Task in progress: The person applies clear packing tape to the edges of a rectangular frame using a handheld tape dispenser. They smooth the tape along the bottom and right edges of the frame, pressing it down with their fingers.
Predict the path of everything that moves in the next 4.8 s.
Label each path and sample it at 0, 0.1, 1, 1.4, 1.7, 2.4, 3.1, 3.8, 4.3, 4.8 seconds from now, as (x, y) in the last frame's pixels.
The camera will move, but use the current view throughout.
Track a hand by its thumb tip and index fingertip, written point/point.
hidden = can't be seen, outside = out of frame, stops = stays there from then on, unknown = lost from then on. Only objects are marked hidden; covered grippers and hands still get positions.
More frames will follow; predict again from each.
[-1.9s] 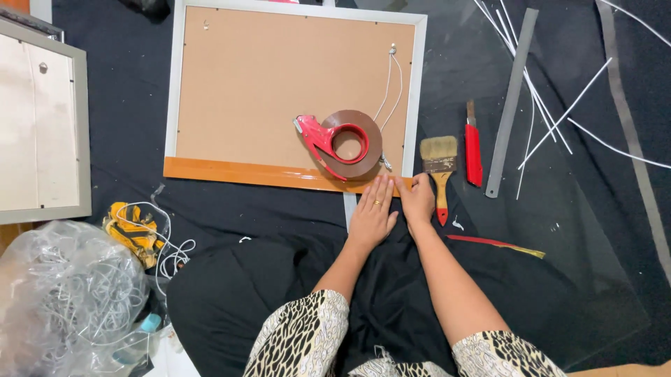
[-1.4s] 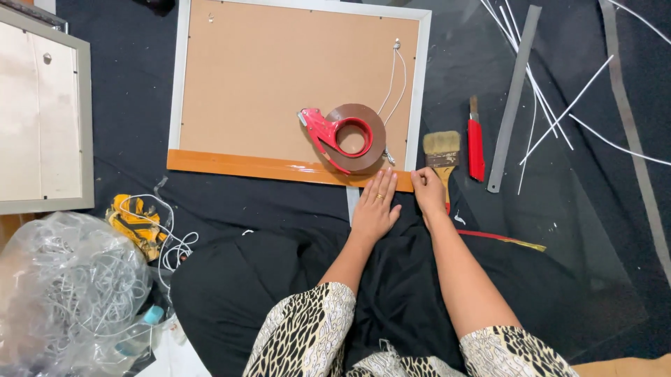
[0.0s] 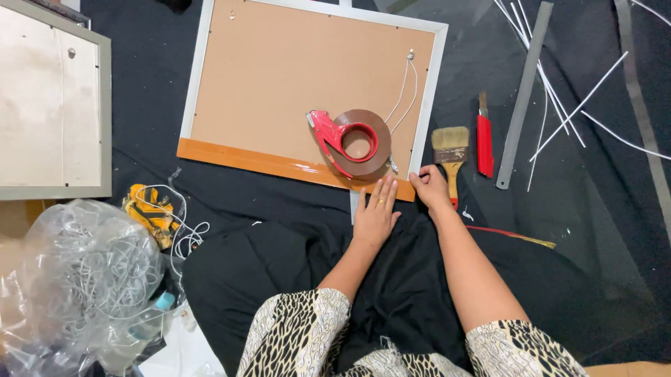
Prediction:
red tape dispenser with brown tape roll: (350, 142) (350, 142) (351, 143) (344, 114) stops
left hand: (400, 210)/(395, 181) (389, 211)/(381, 180) (303, 165)/(303, 161) (304, 166)/(305, 163) (293, 161)/(296, 155) (172, 158)/(181, 153) (150, 162)/(152, 157) (167, 159)/(169, 153) (248, 152)/(240, 152) (315, 175)/(281, 163)
right hand: (410, 174)/(419, 172) (411, 174)/(420, 172) (332, 177)/(347, 147) (338, 143)/(339, 117) (396, 191)/(391, 187) (347, 181)/(339, 178) (252, 152)/(244, 153) (233, 152)/(227, 149) (357, 176)/(349, 173) (373, 180)/(370, 176)

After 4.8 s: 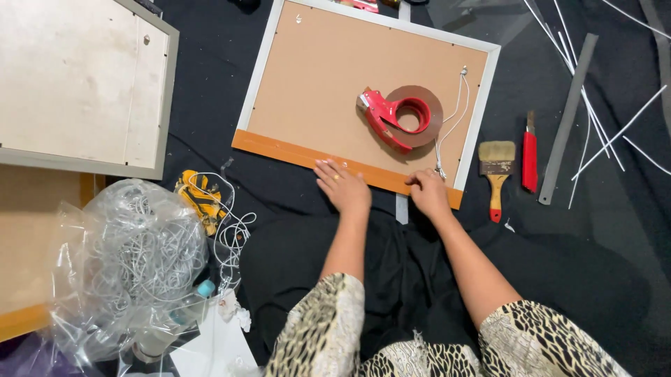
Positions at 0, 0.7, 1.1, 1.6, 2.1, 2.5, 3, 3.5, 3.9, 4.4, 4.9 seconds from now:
red tape dispenser with brown tape roll: (402, 117) (402, 117) (402, 117) (402, 117) (397, 116) (463, 146) (511, 165) (476, 181) (461, 187) (457, 187) (465, 190)
white knotted hanging cord: (453, 120) (453, 120) (453, 120) (453, 120) (453, 120) (453, 120) (423, 115) (436, 111) stops
left hand: (363, 176)/(331, 161) (304, 155)/(285, 165) (302, 151)/(287, 166) (300, 169)/(290, 182) (301, 173)/(290, 178) (336, 151)/(327, 136) (437, 145)/(430, 123) (489, 108)/(494, 110) (492, 148)/(492, 142) (472, 146)/(469, 144) (437, 135)/(435, 136)
right hand: (417, 185)/(413, 182) (456, 160)/(467, 157) (453, 160)/(470, 156) (457, 156)/(472, 152) (378, 141)/(395, 121) (451, 144)/(456, 148) (533, 169)/(517, 162) (451, 218)/(465, 182) (449, 225)/(457, 175) (449, 226)/(455, 176) (469, 217)/(458, 201)

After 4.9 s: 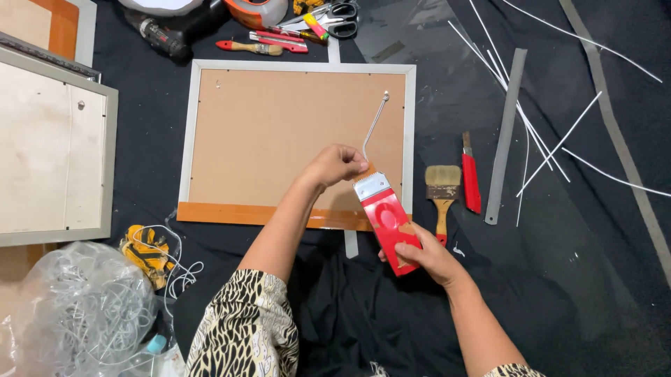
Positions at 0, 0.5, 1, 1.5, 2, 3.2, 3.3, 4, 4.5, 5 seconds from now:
red tape dispenser with brown tape roll: (389, 224) (389, 238) (409, 209) (415, 158) (418, 144) stops
left hand: (367, 167)/(367, 167) (348, 124)/(350, 116) (387, 109)/(385, 109) (405, 78)/(403, 78) (404, 69)/(400, 70) (402, 65)/(401, 66) (403, 65)/(401, 66) (402, 65)/(401, 65) (403, 65)/(402, 65) (405, 70)/(394, 58)
right hand: (389, 254)/(383, 236) (386, 264)/(382, 244) (409, 220)/(404, 214) (421, 156)/(406, 163) (422, 145)/(407, 153) (419, 145)/(408, 149) stops

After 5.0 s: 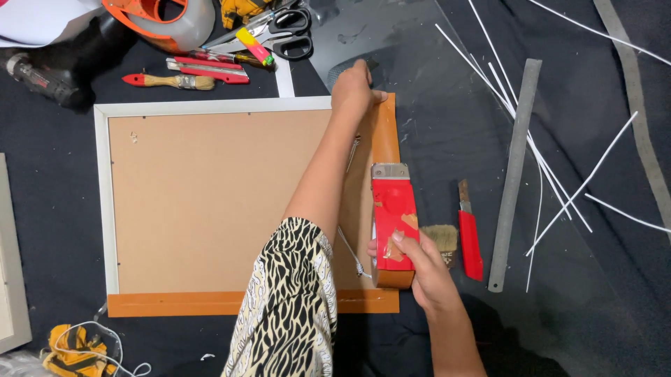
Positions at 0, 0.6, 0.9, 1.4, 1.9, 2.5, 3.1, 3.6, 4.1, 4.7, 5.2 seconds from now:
red tape dispenser with brown tape roll: (394, 224) (391, 222) (390, 222) (389, 222) (392, 226) (395, 299) (394, 301) (394, 298) (395, 298) (400, 312) (412, 311)
left hand: (380, 96)/(365, 81) (364, 107)/(384, 89) (370, 101)/(384, 92) (364, 107)/(391, 91) (350, 129)/(391, 93) (357, 110)/(398, 90) (384, 153)/(396, 125) (386, 155)/(397, 125) (387, 156)/(394, 121) (376, 120)/(385, 97) (384, 104)/(394, 97)
right hand: (395, 234)/(383, 222) (386, 232)/(376, 225) (385, 230)/(375, 223) (384, 231)/(376, 218) (386, 240)/(379, 224) (396, 309)/(387, 298) (397, 301)/(388, 296) (400, 294)/(387, 293) (398, 299)/(385, 297) (399, 328)/(392, 313) (409, 341)/(411, 320)

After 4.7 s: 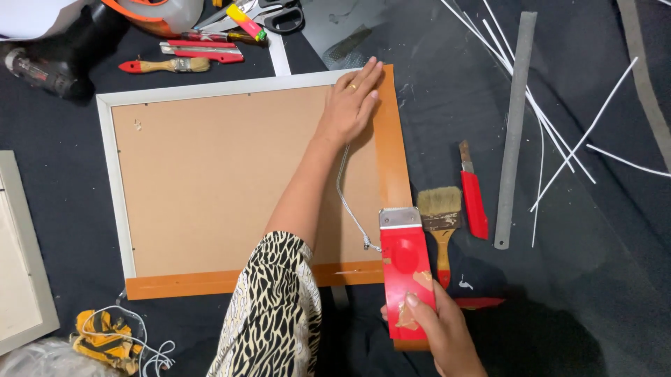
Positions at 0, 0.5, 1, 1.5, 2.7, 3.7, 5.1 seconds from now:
red tape dispenser with brown tape roll: (408, 276) (420, 274) (395, 279) (392, 280) (383, 283) (394, 283) (398, 278)
left hand: (372, 90)/(380, 65) (380, 73)/(389, 66) (390, 67)/(395, 67) (384, 74)/(386, 73) (370, 85)/(388, 88) (381, 75)/(403, 69) (383, 78)/(401, 72)
right hand: (408, 290)/(401, 279) (418, 302)/(419, 283) (388, 305)/(398, 288) (384, 304)/(394, 283) (377, 298)/(384, 282) (391, 297)/(393, 285) (401, 278)/(392, 277)

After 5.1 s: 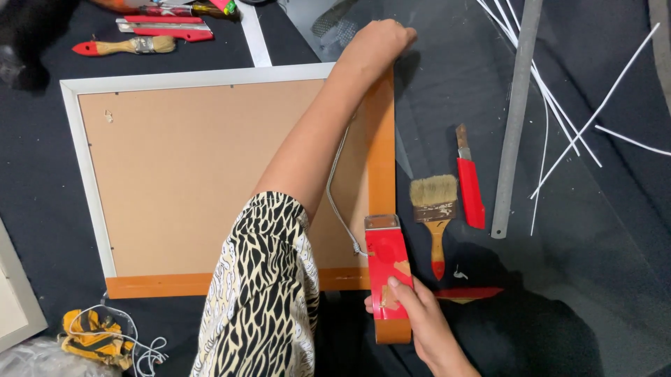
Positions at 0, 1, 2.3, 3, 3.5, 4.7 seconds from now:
left hand: (374, 54)/(394, 47) (378, 55)/(397, 47) (369, 45)/(382, 43) (406, 128)/(401, 80) (402, 173)/(407, 131) (405, 128)/(382, 78)

